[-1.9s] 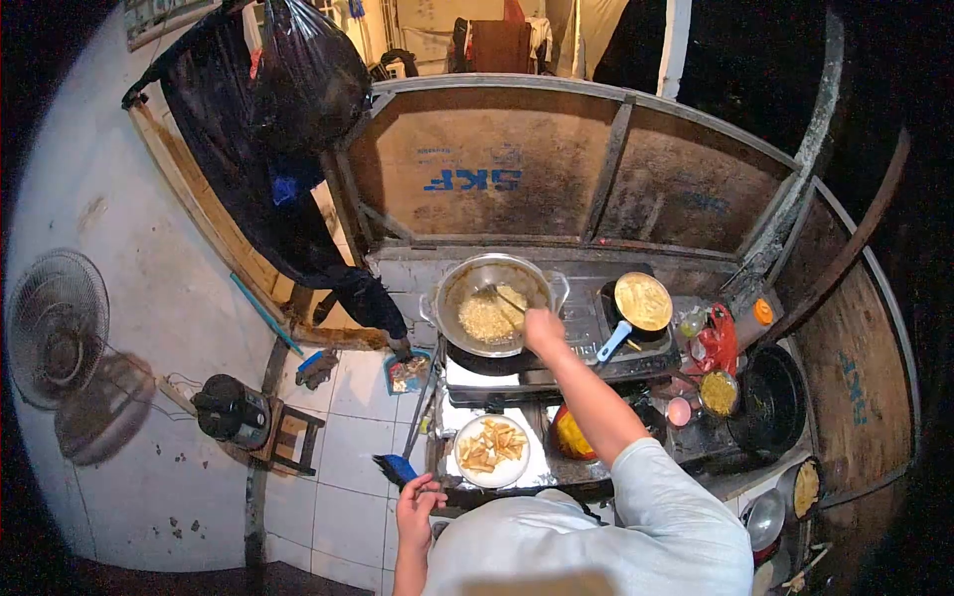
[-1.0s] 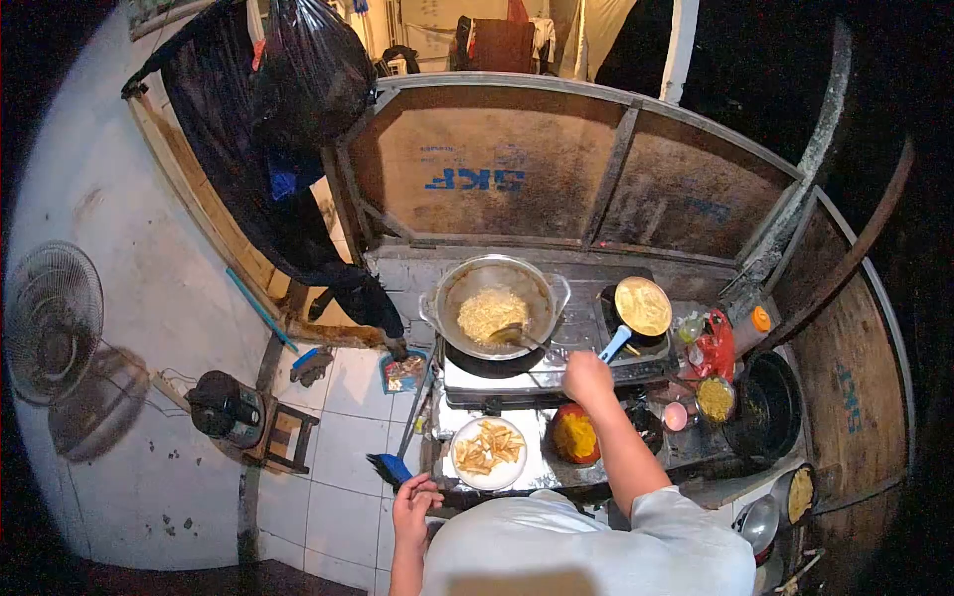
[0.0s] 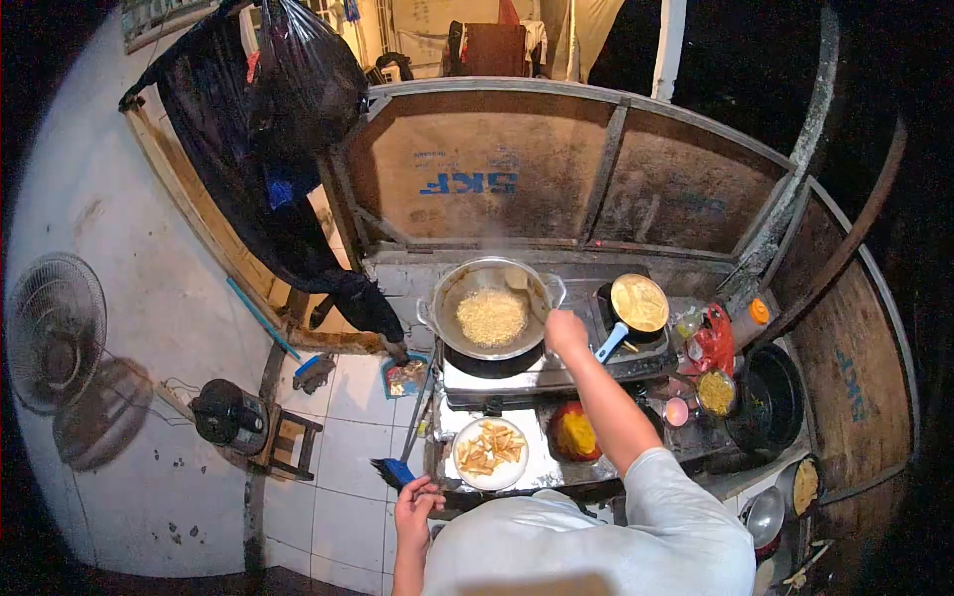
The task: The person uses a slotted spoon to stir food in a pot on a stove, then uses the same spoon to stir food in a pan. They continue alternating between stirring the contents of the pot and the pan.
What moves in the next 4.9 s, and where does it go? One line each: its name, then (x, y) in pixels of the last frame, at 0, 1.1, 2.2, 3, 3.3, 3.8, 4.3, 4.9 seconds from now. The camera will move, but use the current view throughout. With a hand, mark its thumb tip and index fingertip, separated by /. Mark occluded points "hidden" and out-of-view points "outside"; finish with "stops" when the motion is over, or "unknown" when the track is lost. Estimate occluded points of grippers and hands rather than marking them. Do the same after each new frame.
metal slotted spoon: (529, 294) (540, 317) (507, 322) (515, 324) (509, 309) (523, 312) (522, 330) (487, 324)
right hand: (553, 328)/(554, 326) (585, 330)/(580, 327) (559, 343)/(560, 340) (548, 347)/(549, 347) (544, 341)/(546, 341) (560, 343)/(560, 340) (559, 351)/(562, 353) (520, 334)/(521, 335)

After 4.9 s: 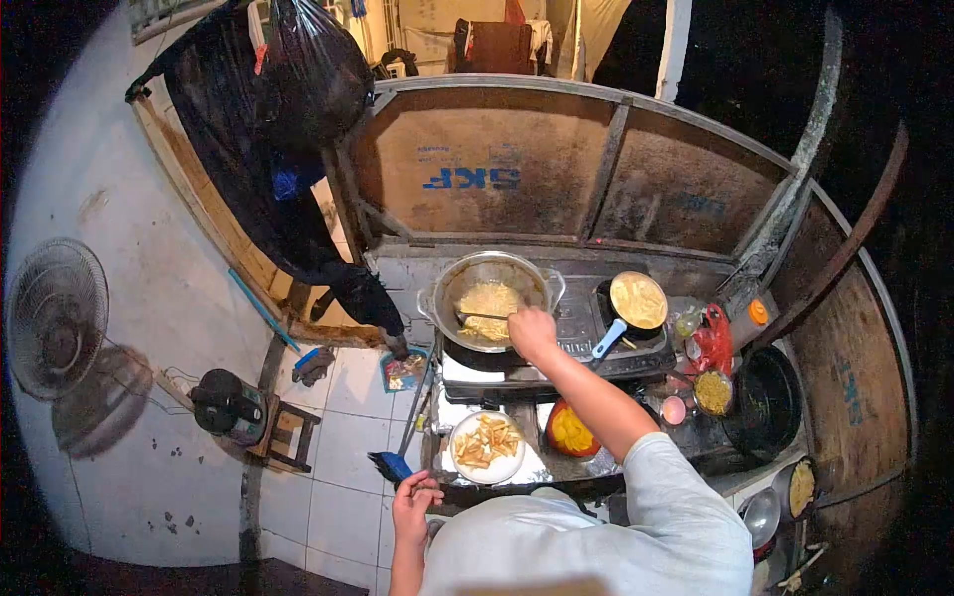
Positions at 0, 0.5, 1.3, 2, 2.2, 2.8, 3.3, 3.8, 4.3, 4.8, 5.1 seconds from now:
metal slotted spoon: (486, 316) (503, 332) (505, 315) (521, 330) (530, 312) (526, 321) (512, 331) (521, 307) (508, 301) (539, 309) (531, 300)
right hand: (518, 326)/(520, 327) (542, 331)/(543, 332) (543, 332)/(543, 333) (556, 344)/(557, 346) (569, 332)/(570, 333) (557, 338)/(559, 338) (552, 355)/(553, 355) (553, 337)/(555, 337) (536, 328)/(535, 329) (557, 329)/(558, 332) (551, 320)/(552, 323)

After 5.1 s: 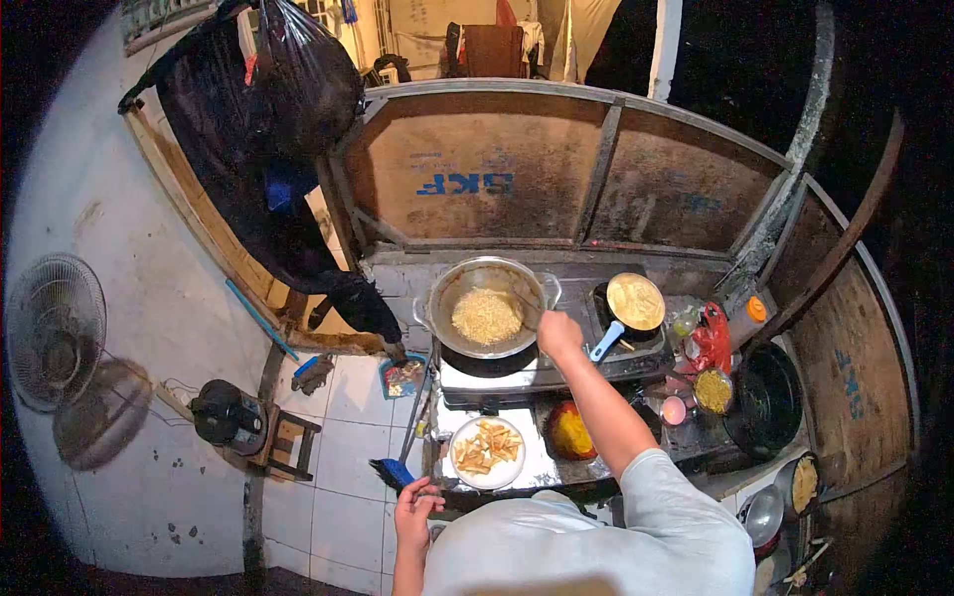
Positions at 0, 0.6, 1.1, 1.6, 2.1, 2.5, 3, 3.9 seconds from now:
metal slotted spoon: (526, 305) (518, 303) (522, 316) (536, 316) (497, 321) (491, 320) (522, 329) (543, 332)
right hand: (547, 326)/(548, 328) (544, 322)/(545, 323) (561, 338)/(561, 340) (569, 341)/(570, 341) (533, 347)/(534, 348) (529, 339)/(530, 342) (549, 342)/(544, 337) (550, 376)/(549, 368)

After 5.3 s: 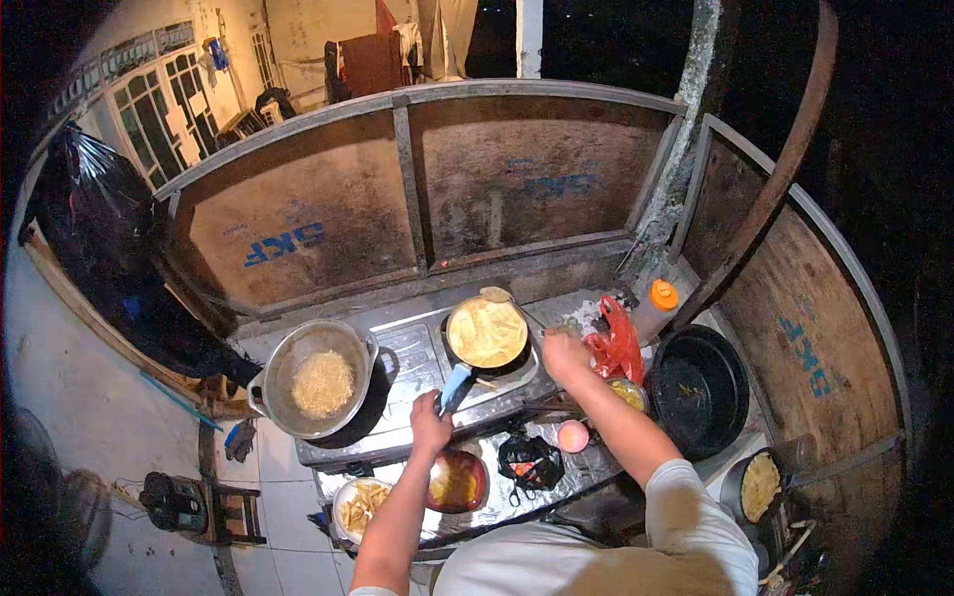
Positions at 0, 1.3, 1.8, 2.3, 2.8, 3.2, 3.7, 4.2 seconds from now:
metal slotted spoon: (522, 310) (526, 306) (533, 310) (522, 320) (536, 342) (543, 345) (518, 304) (507, 299)
right hand: (553, 344)/(554, 342) (563, 288)/(563, 288) (569, 302)/(566, 300) (582, 322)/(574, 316) (589, 370)/(581, 355) (589, 362)/(586, 355) (560, 310)/(559, 310) (545, 297)/(549, 297)

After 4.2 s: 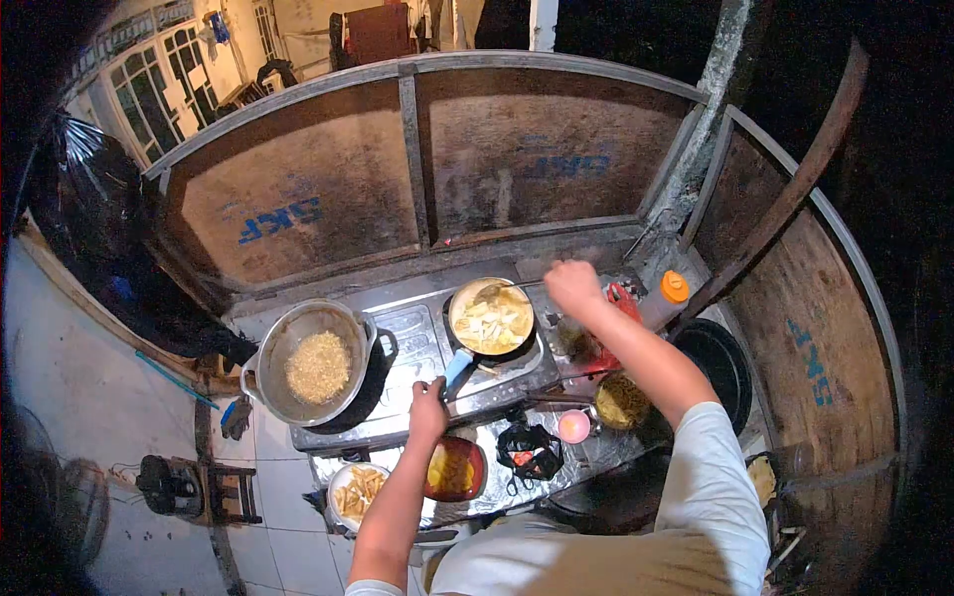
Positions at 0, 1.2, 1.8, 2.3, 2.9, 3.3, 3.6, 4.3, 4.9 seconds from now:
metal slotted spoon: (516, 286) (530, 297) (554, 318) (559, 318) (536, 306) (541, 305) (531, 310) (521, 318) (538, 308)
right hand: (556, 285)/(560, 285) (584, 285)/(577, 281) (618, 328)/(607, 317) (614, 326)/(607, 319) (585, 324)/(580, 312) (588, 326)/(586, 319) (572, 335)/(573, 330) (569, 331)/(564, 323) (579, 326)/(578, 321)

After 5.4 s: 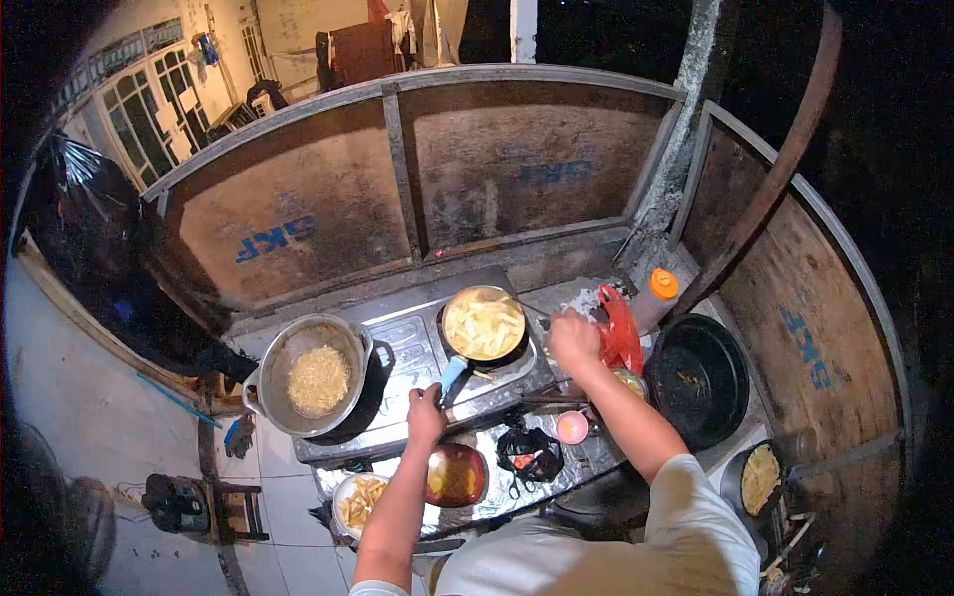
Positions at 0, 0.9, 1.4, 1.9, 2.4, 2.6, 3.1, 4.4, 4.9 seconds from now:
right hand: (560, 328)/(561, 327) (568, 340)/(570, 344) (559, 337)/(559, 334) (567, 321)/(566, 316) (563, 325)/(561, 319) (563, 339)/(564, 338) (556, 327)/(557, 323) (570, 337)/(570, 335) (553, 337)/(552, 329)

